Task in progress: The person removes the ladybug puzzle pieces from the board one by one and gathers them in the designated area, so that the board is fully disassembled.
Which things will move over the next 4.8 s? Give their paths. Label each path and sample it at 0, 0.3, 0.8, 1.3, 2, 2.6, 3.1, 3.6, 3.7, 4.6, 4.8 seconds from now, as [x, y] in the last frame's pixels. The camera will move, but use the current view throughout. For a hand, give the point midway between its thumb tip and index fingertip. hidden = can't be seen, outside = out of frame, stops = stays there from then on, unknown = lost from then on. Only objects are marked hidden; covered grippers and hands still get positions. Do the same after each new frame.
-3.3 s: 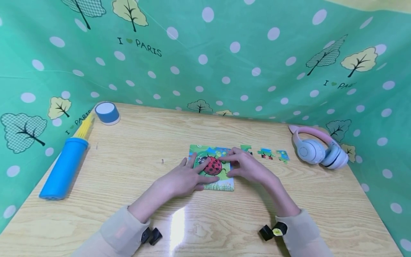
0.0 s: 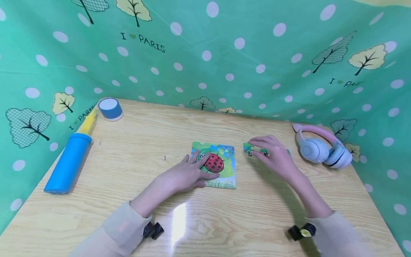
red black-spotted puzzle piece: [213, 164] [213, 164] [212, 163] [213, 163] [213, 163] [213, 162] [213, 162] [213, 163] [213, 163] [215, 160] [220, 159]
right hand: [249, 149] [223, 150] [210, 159] [211, 161] [211, 162] [212, 162] [212, 161] [212, 158] [212, 158] [216, 155] [220, 154]

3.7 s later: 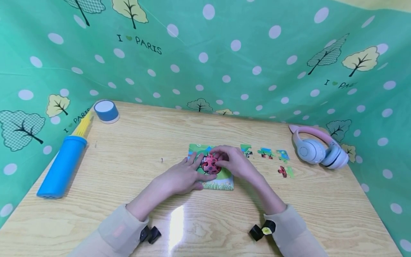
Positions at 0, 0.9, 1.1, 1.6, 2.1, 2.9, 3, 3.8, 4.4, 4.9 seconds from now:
red black-spotted puzzle piece: [210, 164] [213, 161] [218, 161] [246, 160] [267, 168] stops
right hand: [210, 159] [213, 156] [218, 155] [248, 156] [269, 163] [269, 166] [269, 165] [234, 143] [204, 160] [202, 165]

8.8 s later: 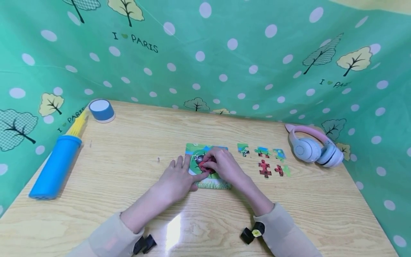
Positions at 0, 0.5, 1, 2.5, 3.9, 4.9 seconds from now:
green puzzle piece with ladybug face: [198, 162] [198, 161] [199, 158] [246, 164] hidden hidden
right hand: [201, 165] [201, 163] [204, 159] [251, 167] [213, 172] [214, 174]

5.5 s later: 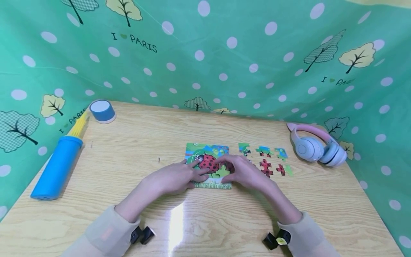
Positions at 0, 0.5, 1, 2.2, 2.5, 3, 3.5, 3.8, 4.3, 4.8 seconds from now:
green and white corner puzzle piece: [223, 176] [224, 175] [261, 171] [291, 189] stops
right hand: [214, 174] [218, 170] [257, 165] [288, 183] [288, 181] [260, 164] [215, 151] [209, 156] [207, 166] [207, 175]

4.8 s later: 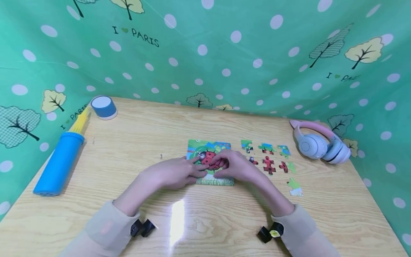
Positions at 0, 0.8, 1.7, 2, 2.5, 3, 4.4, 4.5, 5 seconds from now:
white and green grass edge puzzle piece: [211, 179] [210, 178] [210, 178] [209, 178] [209, 177] [209, 177] [210, 176] [210, 175] [218, 167]
left hand: [200, 179] [194, 177] [195, 178] [196, 176] [197, 175] [195, 173] [191, 188] stops
right hand: [210, 172] [211, 176] [211, 175] [211, 175] [211, 174] [211, 175] [210, 173] [210, 172] [220, 161]

